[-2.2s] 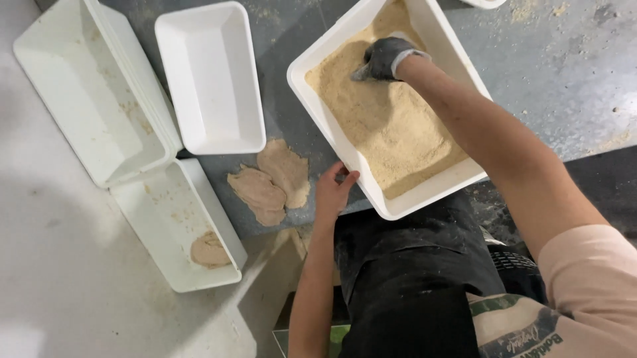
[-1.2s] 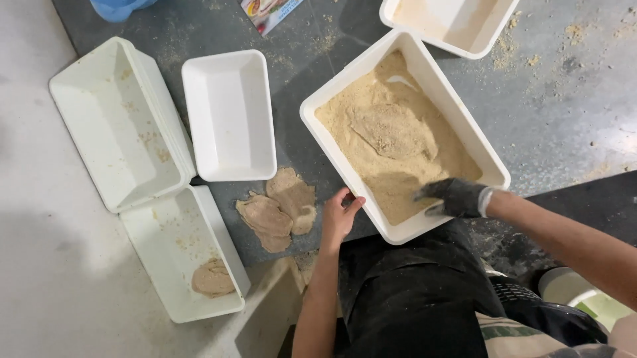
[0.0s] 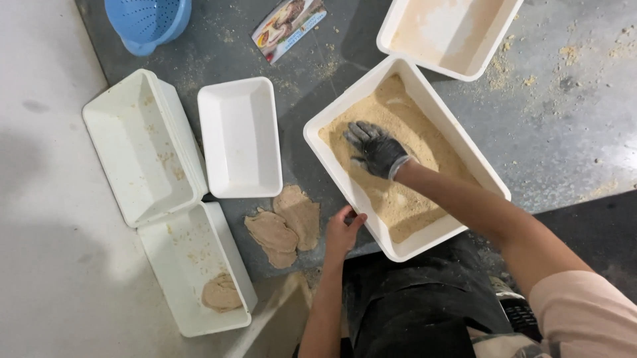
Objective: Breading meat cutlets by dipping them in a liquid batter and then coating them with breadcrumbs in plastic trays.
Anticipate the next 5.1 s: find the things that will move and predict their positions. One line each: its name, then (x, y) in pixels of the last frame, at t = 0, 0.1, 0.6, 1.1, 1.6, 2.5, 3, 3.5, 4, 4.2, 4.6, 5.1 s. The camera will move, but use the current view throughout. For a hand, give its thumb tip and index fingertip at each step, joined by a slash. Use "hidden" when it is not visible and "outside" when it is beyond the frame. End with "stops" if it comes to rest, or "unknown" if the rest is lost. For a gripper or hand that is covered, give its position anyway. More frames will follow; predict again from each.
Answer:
flat meat cutlet: hidden hidden hidden hidden hidden hidden hidden (424, 169) (405, 134) (410, 128) (385, 118) (236, 112)
left hand: (368, 211)/(362, 211) (366, 211)/(361, 212) (370, 210)/(361, 216) (368, 212)/(360, 211) (363, 212)/(357, 210) (368, 210)/(362, 214) (369, 212)/(361, 213) (364, 214)/(356, 210) (345, 228)/(342, 216) (325, 233)/(325, 222) (302, 226)/(304, 216) (262, 189)/(272, 189)
right hand: (354, 158)/(345, 134) (353, 156)/(344, 135) (374, 159)/(364, 135) (391, 158)/(388, 127) (357, 156)/(342, 151) (357, 161)/(348, 137) (391, 154)/(389, 123) (424, 144)/(434, 142) (434, 132)/(437, 113) (451, 115)/(443, 97) (415, 98)/(408, 81) (249, 95)/(234, 87)

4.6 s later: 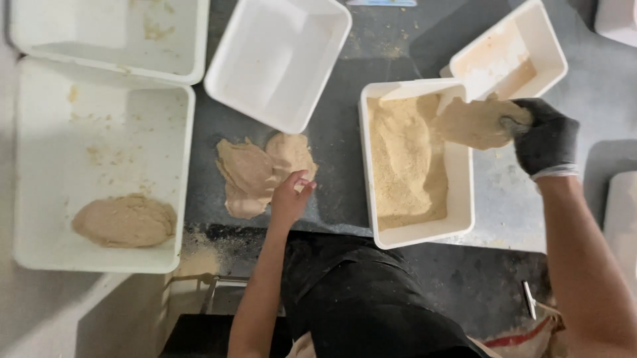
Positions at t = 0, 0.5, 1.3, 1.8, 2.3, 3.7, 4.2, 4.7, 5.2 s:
white plastic tray of breadcrumbs: (417, 162) (417, 162) (417, 162) (417, 162) (417, 162) (417, 162) (418, 155) (419, 149) (417, 175)
flat meat cutlet: (480, 122) (358, 24) (277, 27) hidden hidden hidden hidden hidden hidden
flat meat cutlet: (293, 159) (293, 159) (293, 159) (293, 159) (291, 171) (287, 342) outside (242, 331) (248, 338)
left hand: (313, 181)/(308, 172) (282, 121)/(284, 127) (257, 154)/(249, 150) (237, 163)/(220, 154) (286, 144)/(286, 139) outside outside (234, 357)/(235, 357) outside
right hand: (506, 121)/(511, 106) (377, 19)/outside (399, 122)/(402, 109) (395, 160)/(403, 137) (396, 161)/(403, 139) (389, 155)/(393, 142) unknown

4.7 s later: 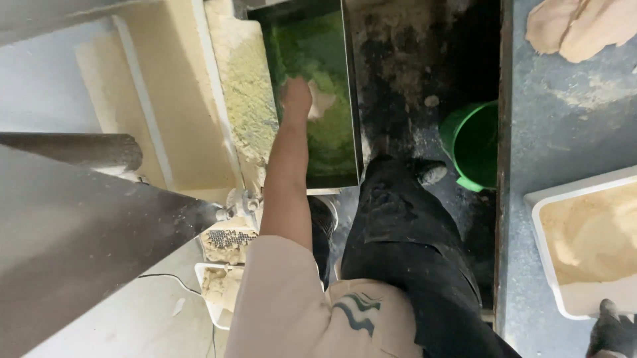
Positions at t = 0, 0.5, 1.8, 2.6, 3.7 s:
white plastic tray of breadcrumbs: (602, 244) (592, 245) (474, 134) (442, 119) (636, 175)
flat meat cutlet: (318, 99) (317, 106) (265, 61) (335, 80) (604, 170)
left hand: (302, 95)/(301, 97) (305, 100)/(307, 104) (232, 71)/(234, 73) (331, 99)/(322, 100) (528, 163)/(516, 131)
right hand: (595, 325)/(598, 312) (592, 289)/(606, 296) (514, 195)/(524, 185) (476, 178)/(488, 170) (556, 258)/(565, 262)

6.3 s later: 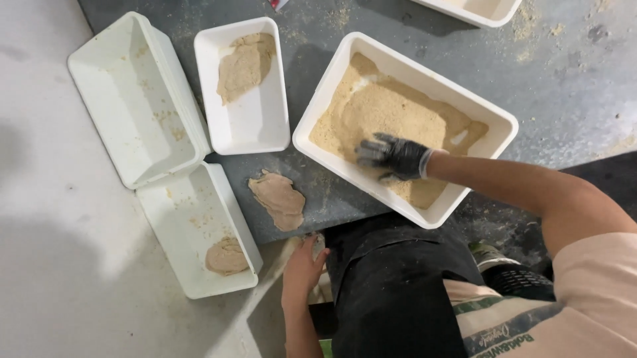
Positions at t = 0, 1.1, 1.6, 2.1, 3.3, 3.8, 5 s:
flat meat cutlet: hidden hidden hidden (392, 142) (349, 134) stops
right hand: (379, 182)/(356, 161) (386, 158)/(380, 125) (383, 136)/(398, 97) (414, 138)/(438, 129) (432, 164)/(438, 132) (360, 94)/(359, 72) (372, 135)/(360, 110)

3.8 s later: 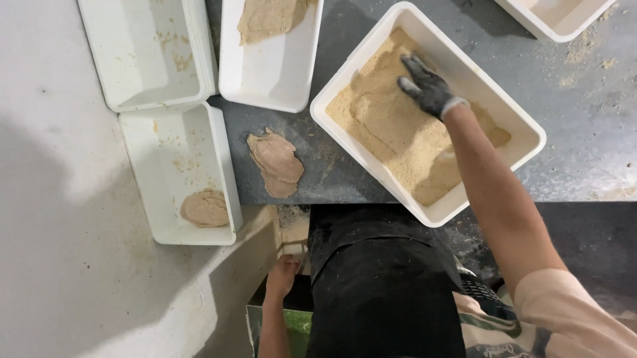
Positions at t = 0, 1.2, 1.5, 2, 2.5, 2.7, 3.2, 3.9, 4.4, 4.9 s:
flat meat cutlet: (388, 117) (388, 117) (388, 117) (391, 114) (379, 118) (386, 104) (269, 35) (257, 65) stops
flat meat cutlet: (276, 157) (276, 157) (276, 157) (276, 157) (276, 157) (276, 157) (276, 157) (276, 157) (275, 158) (251, 151)
left hand: (297, 260)/(292, 257) (296, 265)/(292, 263) (299, 268)/(295, 265) (303, 258)/(306, 246) (294, 244)/(288, 230) (293, 235)/(287, 223) (274, 234)/(268, 220) (252, 168)/(247, 163) (261, 144)/(261, 145) (257, 164)/(251, 158)
right hand: (397, 77)/(400, 53) (393, 124)/(390, 94) (404, 120)/(398, 90) (429, 101)/(443, 76) (432, 107)/(450, 64) (441, 77)/(436, 41) (312, 1)/outside (382, 122)/(384, 102) (458, 177)/(457, 169) (417, 172)/(414, 162)

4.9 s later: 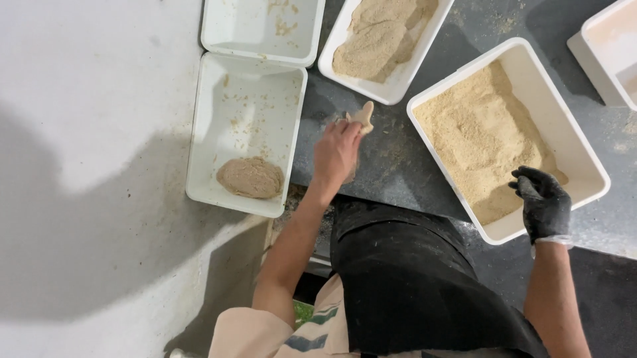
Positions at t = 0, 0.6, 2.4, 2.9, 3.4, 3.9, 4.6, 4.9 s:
white plastic tray of breadcrumbs: (508, 140) (508, 140) hidden hidden (473, 131) (413, 177) (383, 243) (365, 236)
flat meat cutlet: (359, 121) (374, 144) (332, 284) (329, 288) (334, 341) outside (351, 351) (327, 356)
left hand: (362, 135)/(358, 127) (364, 120)/(356, 108) (328, 288)/(325, 291) (326, 303)/(327, 298) outside outside outside outside
right hand: (521, 179)/(518, 170) (491, 199)/(489, 189) unknown

